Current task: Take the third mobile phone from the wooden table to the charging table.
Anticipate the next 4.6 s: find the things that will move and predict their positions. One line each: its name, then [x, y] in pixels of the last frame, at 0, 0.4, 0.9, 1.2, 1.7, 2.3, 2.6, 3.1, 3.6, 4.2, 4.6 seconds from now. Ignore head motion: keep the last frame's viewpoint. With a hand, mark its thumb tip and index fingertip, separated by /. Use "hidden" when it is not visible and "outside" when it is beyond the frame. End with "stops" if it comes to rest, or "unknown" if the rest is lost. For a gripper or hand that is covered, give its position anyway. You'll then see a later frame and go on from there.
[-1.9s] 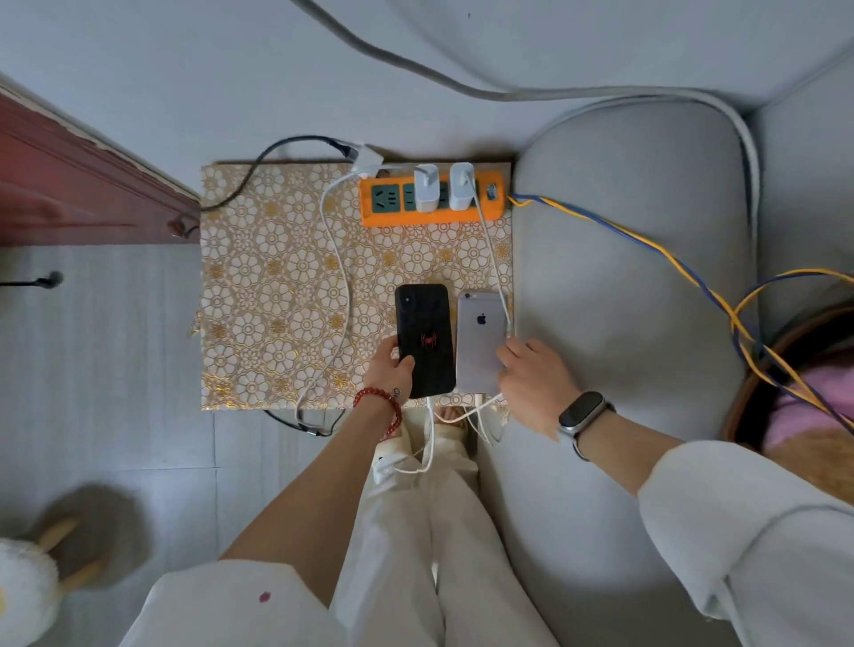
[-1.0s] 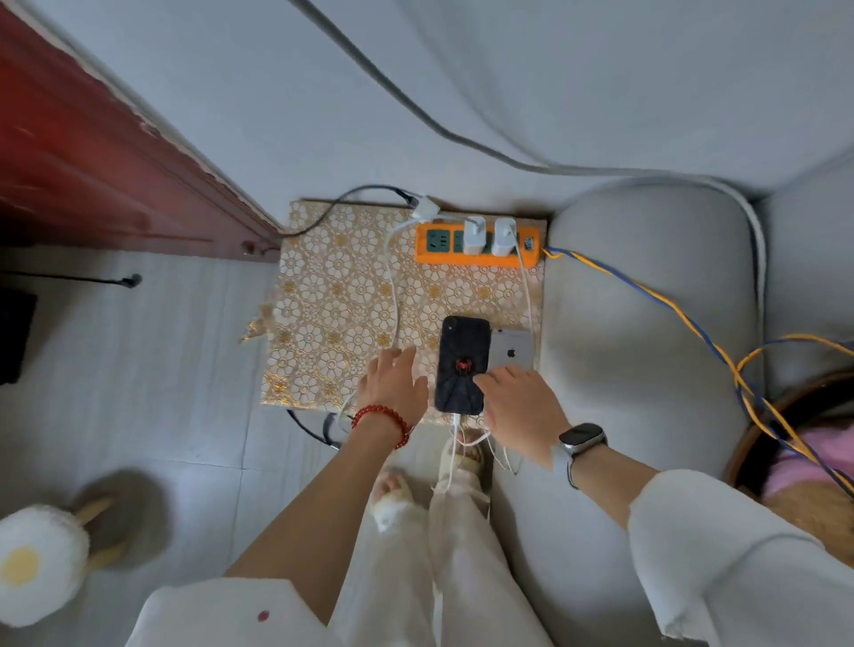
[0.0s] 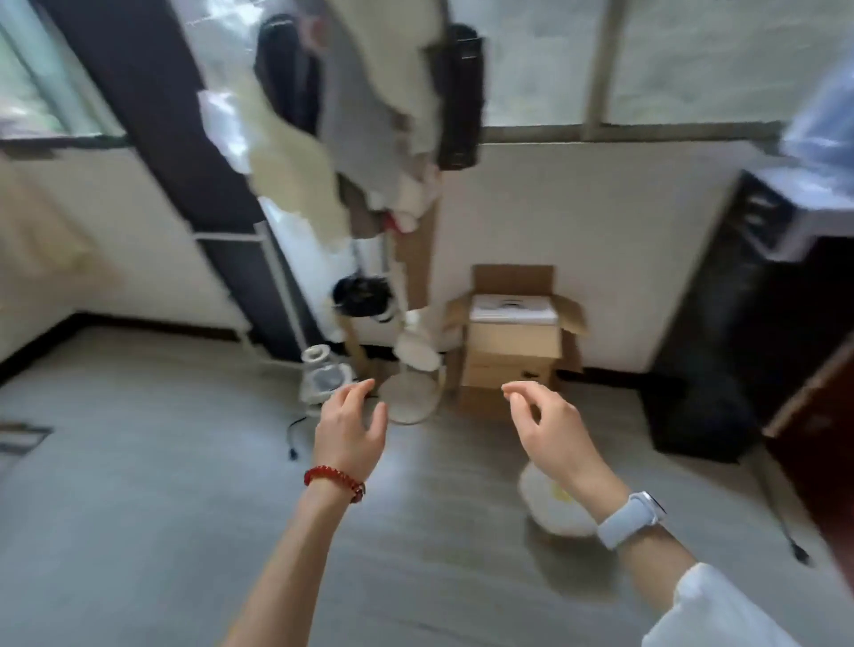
blue iPhone: hidden outside outside outside outside outside outside outside outside [35, 301] [145, 331]
left hand: [381, 404]/[372, 382] [132, 347]/[119, 340] outside outside outside outside outside outside outside [67, 292]/[84, 291] [192, 324]/[213, 321]
right hand: [514, 396]/[499, 389] [237, 304]/[233, 309] [0, 316]/outside outside outside outside outside outside outside [62, 320]/[59, 320] [165, 360]/[166, 363]

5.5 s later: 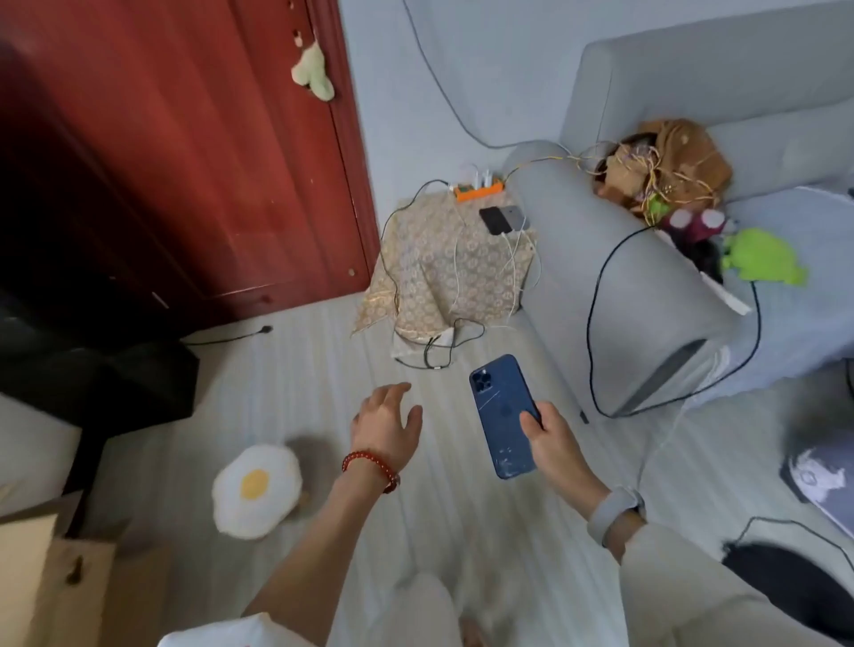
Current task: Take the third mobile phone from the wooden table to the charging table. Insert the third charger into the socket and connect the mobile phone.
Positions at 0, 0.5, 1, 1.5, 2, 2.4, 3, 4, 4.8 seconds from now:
blue iPhone: [507, 416] [485, 224] [499, 196] [482, 216] [472, 218] [470, 203] stops
black multi-head charging cable: [383, 253] [383, 253] [383, 253] [383, 253] [383, 253] [383, 253] [426, 257] [438, 250] [434, 245]
left hand: [416, 405]/[406, 383] [421, 226]/[416, 223] [456, 208]/[453, 211] [465, 230]/[461, 234] [448, 230]/[443, 234] [425, 212]/[413, 201] [433, 190]/[436, 193] [444, 175]/[444, 177] [433, 178]/[432, 183]
right hand: [522, 411]/[522, 419] [495, 228]/[493, 230] [505, 203]/[505, 205] [489, 222]/[488, 223] [482, 223]/[482, 220] [464, 200]/[458, 198] [459, 169]/[454, 167] [465, 168]/[462, 169] [473, 169]/[469, 171]

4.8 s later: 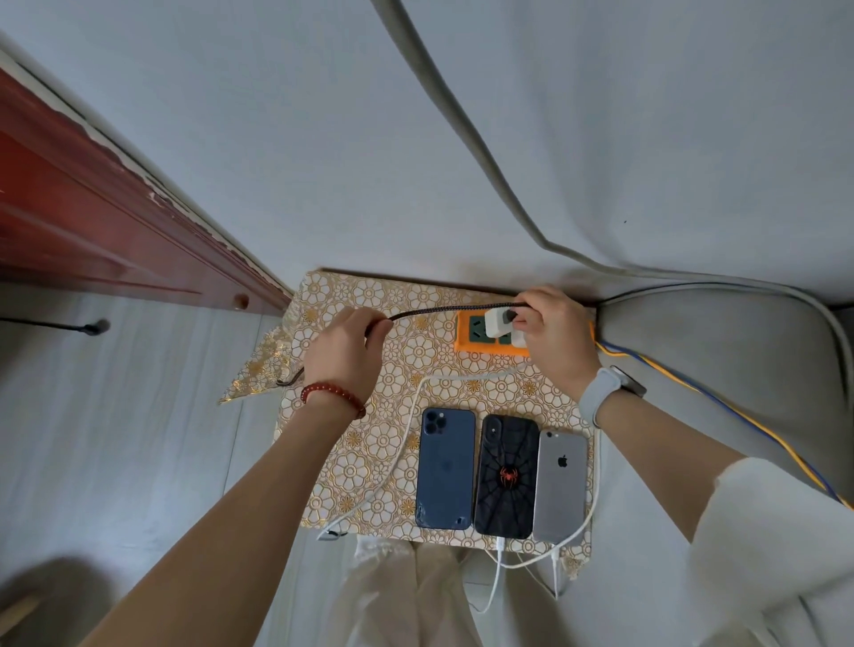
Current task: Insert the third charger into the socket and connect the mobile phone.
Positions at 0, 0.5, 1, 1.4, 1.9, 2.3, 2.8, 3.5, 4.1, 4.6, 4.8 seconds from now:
black multi-head charging cable: [414, 312] [416, 300] [413, 305] [416, 302] [413, 307] [398, 325] [354, 358] [385, 376] [255, 423] [287, 467] [283, 476]
left hand: [381, 318]/[381, 323] [372, 302]/[373, 308] [367, 298]/[368, 303] [368, 296]/[370, 300] [366, 302]/[367, 309] [364, 339]/[365, 332] [266, 423]/[273, 427] [234, 446]/[253, 423] outside outside outside
right hand: [527, 312]/[517, 305] [511, 312]/[507, 298] [505, 322]/[505, 321] [505, 322]/[501, 321] [513, 330]/[498, 322] [505, 325]/[500, 311] [413, 475]/[404, 446] [305, 558]/[288, 565] outside outside outside

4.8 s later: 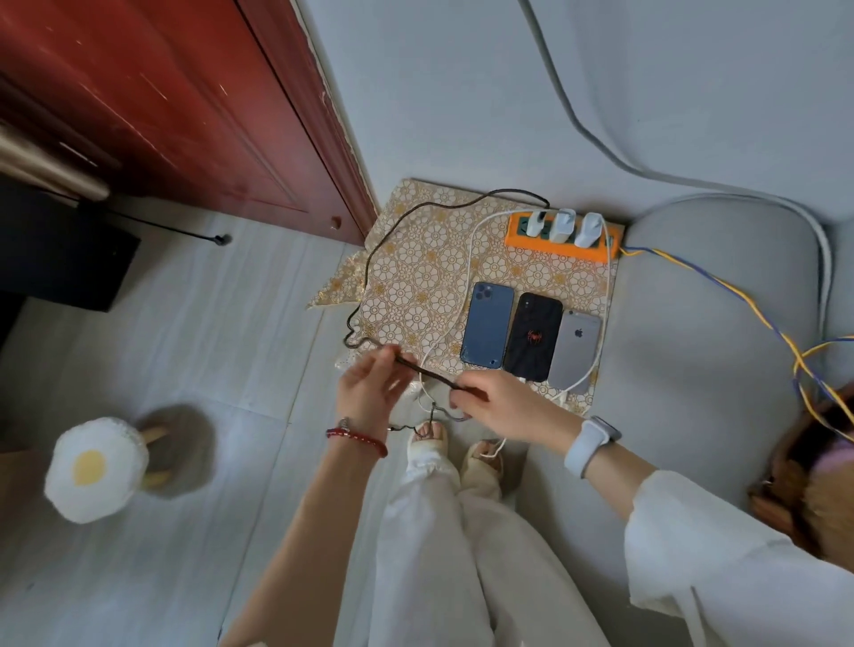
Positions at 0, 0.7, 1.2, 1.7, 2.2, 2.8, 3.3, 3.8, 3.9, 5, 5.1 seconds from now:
black multi-head charging cable: [360, 340] [351, 319] [356, 355] [352, 352] [350, 354] [422, 385] [425, 391] [400, 400] [410, 410] [454, 394] [455, 397]
left hand: [392, 349]/[401, 352] [430, 399]/[435, 389] [363, 386]/[351, 343] [310, 372]/[325, 361] [440, 404]/[444, 388] [401, 391]/[413, 393] [391, 404]/[404, 402] [366, 407]/[375, 410] [369, 416]/[380, 412] [434, 431]/[427, 433] [438, 420]/[418, 416]
right hand: [447, 391]/[454, 410] [459, 389]/[452, 406] [502, 385]/[495, 403] [505, 405]/[510, 418] [470, 401]/[468, 415] [504, 349]/[508, 370] [569, 318]/[550, 325] [577, 310]/[567, 310] [555, 315]/[548, 314] [489, 429]/[481, 437] [492, 422]/[480, 427]

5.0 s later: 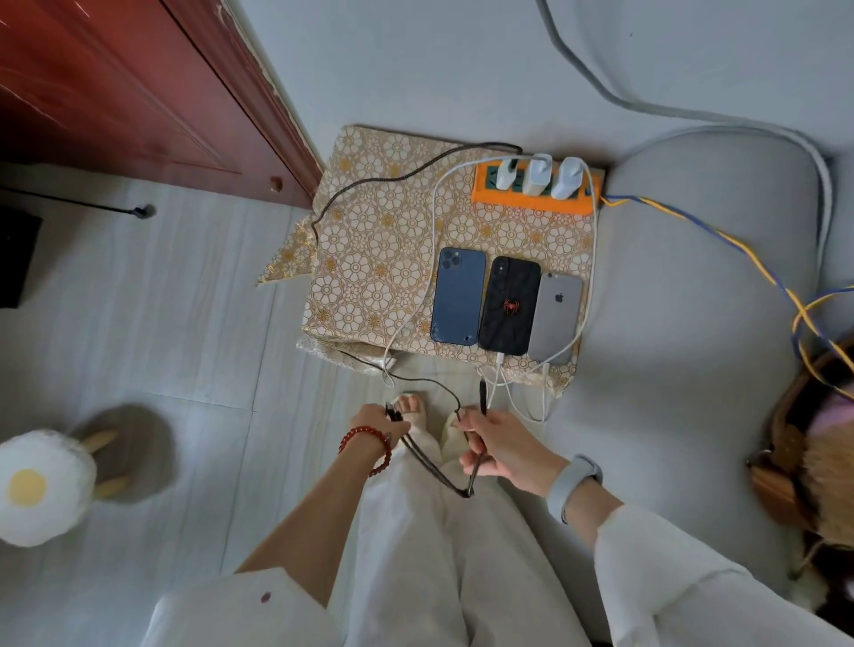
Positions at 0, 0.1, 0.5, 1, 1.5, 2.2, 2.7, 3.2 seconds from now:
blue iPhone: [459, 296] [459, 296] [458, 294] [464, 291] [452, 278] [461, 274] [463, 290] [459, 297]
black multi-head charging cable: [427, 382] [428, 386] [397, 180] stops
left hand: [407, 424]/[400, 426] [412, 411]/[389, 406] [432, 324]/[440, 313] [450, 311]/[451, 312] [434, 298]/[444, 300] [442, 295]/[450, 293] [442, 311]/[448, 307] [435, 313]/[435, 307]
right hand: [468, 419]/[460, 429] [471, 409]/[458, 416] [479, 318]/[466, 327] [482, 318]/[467, 321] [473, 344]/[459, 358] [466, 333]/[460, 359] [465, 352]/[453, 373] [503, 341]/[503, 310]

